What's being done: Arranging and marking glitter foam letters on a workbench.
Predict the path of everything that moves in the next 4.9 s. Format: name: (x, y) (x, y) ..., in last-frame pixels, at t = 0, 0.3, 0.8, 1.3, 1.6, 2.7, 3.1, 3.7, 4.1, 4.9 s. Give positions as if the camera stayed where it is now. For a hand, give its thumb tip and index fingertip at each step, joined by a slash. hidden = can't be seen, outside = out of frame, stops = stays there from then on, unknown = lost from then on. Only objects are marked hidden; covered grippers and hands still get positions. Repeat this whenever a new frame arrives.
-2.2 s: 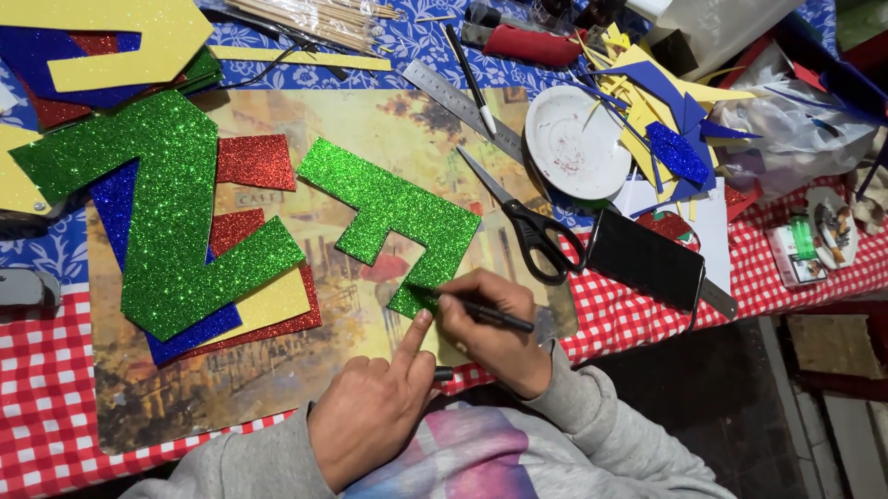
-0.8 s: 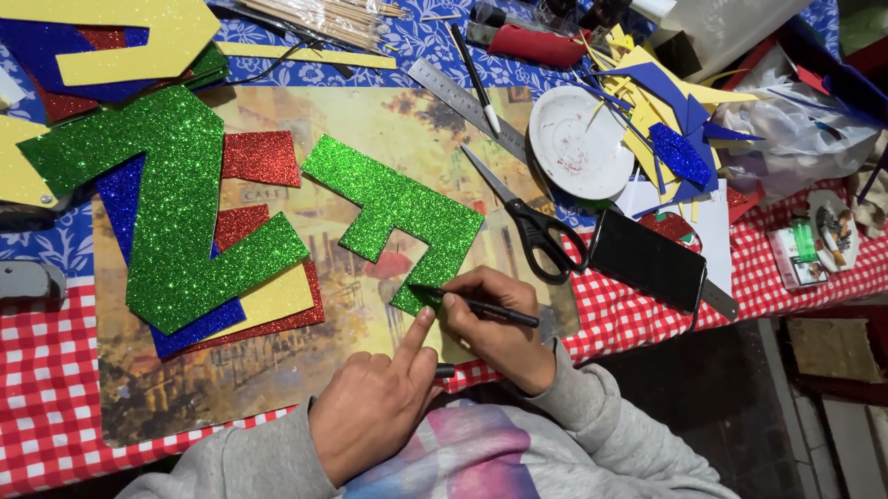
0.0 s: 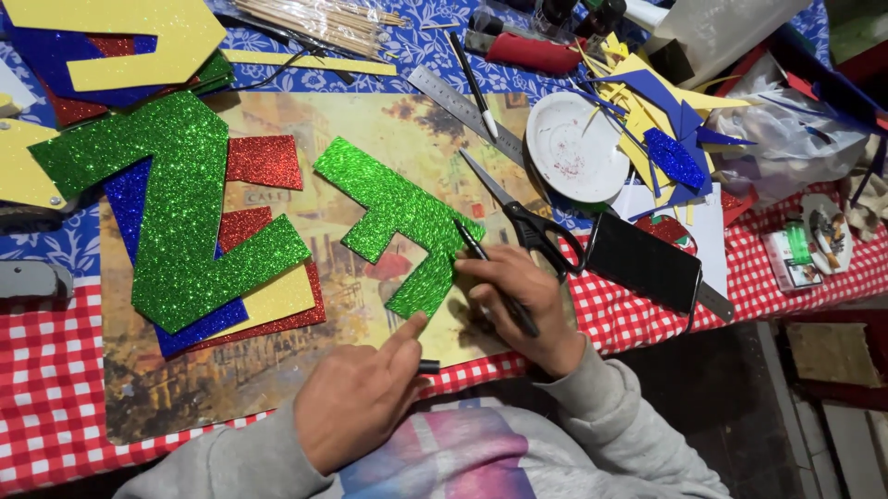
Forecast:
green glitter foam letter F: (404, 215) (439, 225) (441, 221) (443, 221) (443, 222) (443, 222) (442, 223) (442, 226) (442, 223) (423, 229)
black marker pen: (495, 277) (473, 331) (451, 249) (429, 273) (425, 275) (424, 283) (424, 291) (425, 291) (423, 271) (473, 249)
black marker cap: (427, 366) (377, 335) (405, 362) (419, 369) (418, 367) (418, 366) (417, 367) (417, 368) (417, 368) (382, 331)
left hand: (419, 387)/(400, 364) (380, 359)/(364, 320) (387, 371)/(386, 343) (404, 375)/(388, 353) (412, 378)/(390, 349) (414, 379)/(389, 351) (417, 383)/(392, 353) (416, 383)/(391, 351) (421, 385)/(391, 356) (390, 349)/(363, 310)
right hand: (483, 275)/(479, 248) (448, 360)/(450, 310) (431, 264)/(419, 251) (410, 279)/(405, 269) (406, 281)/(402, 270) (409, 293)/(403, 285) (407, 301)/(405, 292) (407, 302)/(403, 294) (404, 277)/(403, 272) (461, 277)/(456, 236)

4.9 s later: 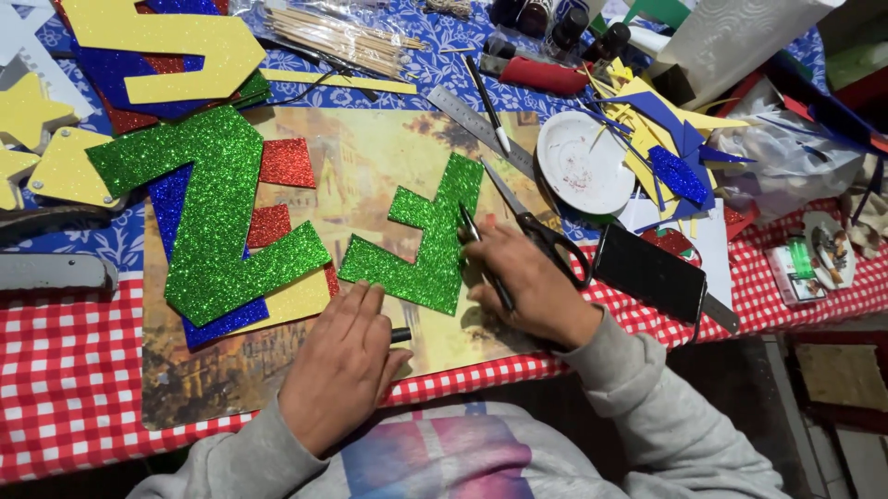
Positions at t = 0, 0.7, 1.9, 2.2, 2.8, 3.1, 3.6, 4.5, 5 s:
green glitter foam letter F: (438, 238) (423, 278) (441, 302) (420, 286) (416, 284) (416, 281) (440, 300) stops
black marker pen: (486, 258) (530, 297) (458, 263) (447, 302) (435, 307) (436, 304) (457, 264) (463, 253) (475, 236)
black marker cap: (400, 335) (412, 335) (442, 368) stops
left hand: (407, 353)/(382, 316) (399, 345)/(386, 315) (422, 377)/(419, 352) stops
right hand: (474, 285)/(469, 245) (486, 335)/(490, 298) (457, 265)/(458, 255) (442, 308)/(442, 297) (436, 305)/(435, 292) (439, 300)/(437, 288) (450, 280)/(447, 271) (465, 253)/(460, 245) (467, 240)/(467, 235)

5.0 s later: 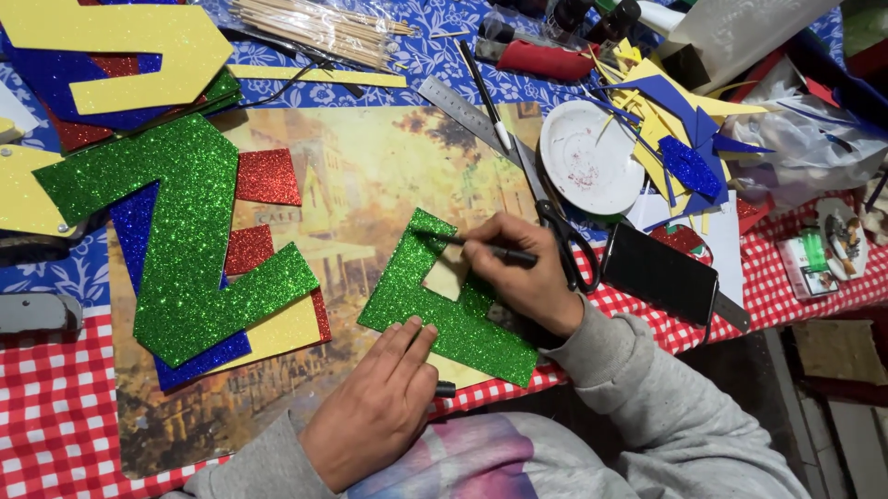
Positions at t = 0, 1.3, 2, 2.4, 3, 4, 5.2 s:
green glitter foam letter F: (447, 316) (446, 316) (411, 270) (424, 277) (424, 307) (422, 302) (415, 284)
black marker pen: (476, 245) (477, 232) (574, 256) (594, 294) (514, 253) (477, 228) (472, 228)
black marker cap: (444, 390) (443, 389) (422, 340) (417, 341) (397, 340) (407, 336) (392, 386)
left hand: (429, 397)/(422, 375) (428, 398)/(421, 374) (419, 363)/(406, 324) (419, 363)/(403, 315) (372, 343)/(391, 307) (382, 345)/(396, 313) (362, 392)/(373, 365)
right hand: (468, 250)/(467, 244) (472, 235)/(471, 233) (581, 253)/(575, 245) (606, 289)/(598, 283) (518, 250)/(516, 244) (470, 230)/(465, 224) (472, 229)/(464, 218)

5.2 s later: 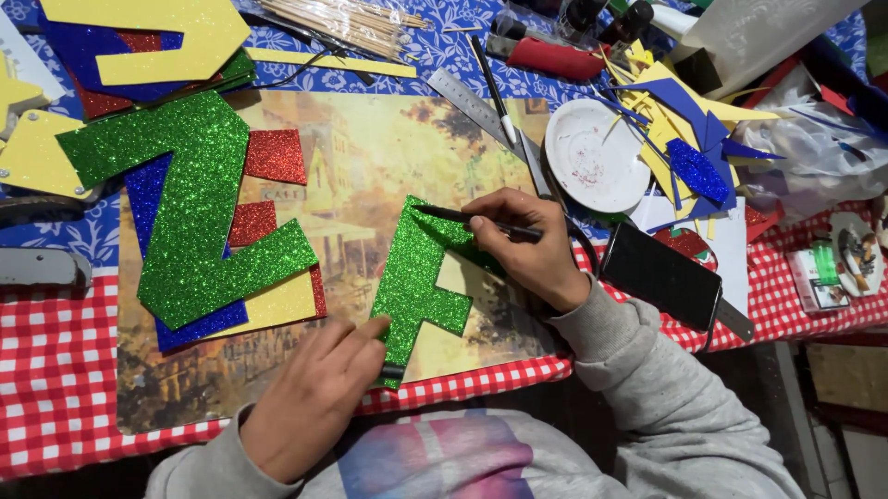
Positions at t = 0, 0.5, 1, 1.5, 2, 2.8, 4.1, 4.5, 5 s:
green glitter foam letter F: (419, 273) (419, 274) (419, 274) (418, 274) (418, 274) (420, 272) (421, 248) stops
black marker pen: (477, 220) (471, 225) (471, 224) (469, 240) (464, 251) (457, 273) (458, 259) (451, 281) (442, 297)
black marker cap: (391, 371) (390, 360) (391, 360) (389, 359) (389, 359) (389, 360) (367, 396) (367, 392) (368, 389)
left hand: (362, 376)/(374, 349) (362, 370)/(376, 341) (361, 370)/(376, 340) (362, 369)/(376, 341) (364, 369)/(375, 344) (362, 368)/(376, 342) (357, 394)/(353, 373) (357, 399)/(353, 374) (358, 404)/(356, 369)
right hand: (478, 221)/(470, 211) (470, 222)/(462, 211) (472, 221)/(463, 211) (467, 237)/(457, 229) (465, 247)/(455, 239) (461, 267)/(450, 259) (456, 271)/(448, 258) (451, 288)/(443, 274) (444, 299)/(436, 285)

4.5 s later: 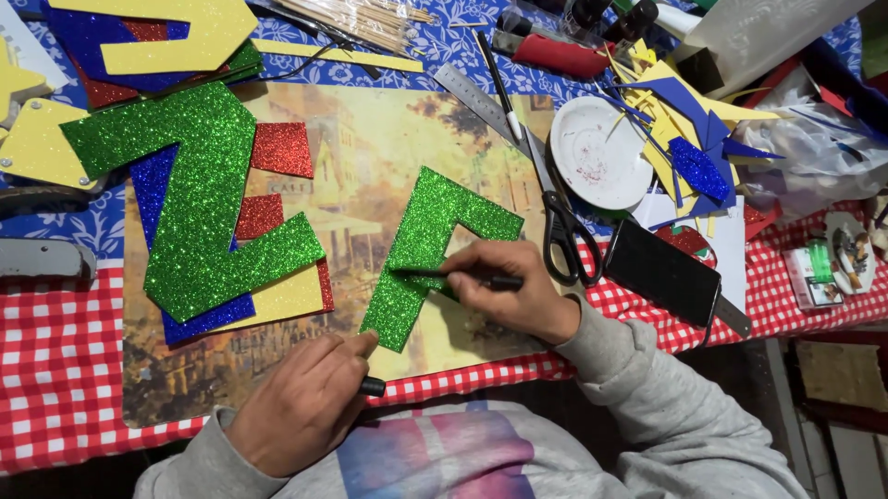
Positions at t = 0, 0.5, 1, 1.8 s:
green glitter foam letter F: (427, 241) (428, 241) (430, 229) (433, 223)
black marker pen: (457, 277) (448, 293) (479, 264) (452, 293)
black marker cap: (372, 387) (373, 383) (382, 371) (387, 369)
right hand: (456, 284)/(448, 270) (449, 295)/(441, 281) (478, 268)/(472, 255) (451, 297)/(446, 284)

